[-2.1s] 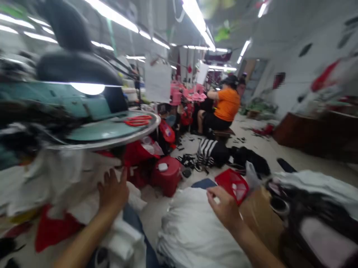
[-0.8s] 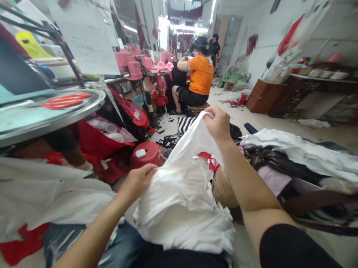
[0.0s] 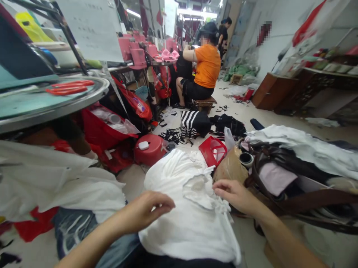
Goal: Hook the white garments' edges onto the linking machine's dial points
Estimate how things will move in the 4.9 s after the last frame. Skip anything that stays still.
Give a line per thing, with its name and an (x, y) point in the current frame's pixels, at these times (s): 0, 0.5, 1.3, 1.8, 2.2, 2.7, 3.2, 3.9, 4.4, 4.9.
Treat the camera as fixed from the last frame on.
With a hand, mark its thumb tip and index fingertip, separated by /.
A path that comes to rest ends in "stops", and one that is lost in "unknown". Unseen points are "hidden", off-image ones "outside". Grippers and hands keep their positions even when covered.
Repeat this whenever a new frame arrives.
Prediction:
white knit garment: (187, 208) (147, 202) (48, 187) (4, 171) (10, 173) (19, 177) (17, 178) (1, 180) (3, 180) outside

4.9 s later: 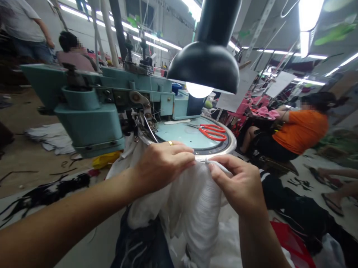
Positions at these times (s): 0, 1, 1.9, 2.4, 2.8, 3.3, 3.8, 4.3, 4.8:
white knit garment: (199, 208) (194, 211) (190, 204) (187, 199) (181, 201) (154, 182) (153, 183) (153, 172) (153, 172)
left hand: (195, 161)/(194, 160) (197, 163)/(196, 161) (195, 161)/(196, 161) (195, 161)/(197, 160) (194, 160)/(196, 158) (196, 175)/(201, 169) (200, 172)/(202, 167) (192, 174)/(196, 167) (192, 172)/(194, 167)
right hand: (210, 166)/(207, 163) (206, 164)/(204, 161) (211, 169)/(203, 175) (200, 162)/(195, 163) (203, 166)/(200, 168) (204, 165)/(206, 164) (211, 166)/(203, 158) (203, 164)/(199, 165) (203, 165)/(200, 164)

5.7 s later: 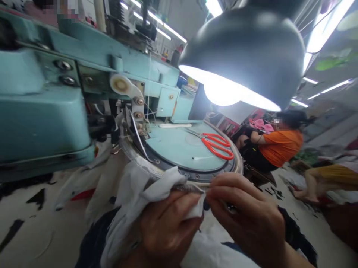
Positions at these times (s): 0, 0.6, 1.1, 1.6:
left hand: (196, 206)/(199, 200) (194, 206)/(195, 202) (192, 202)/(195, 201) (187, 200)/(191, 200)

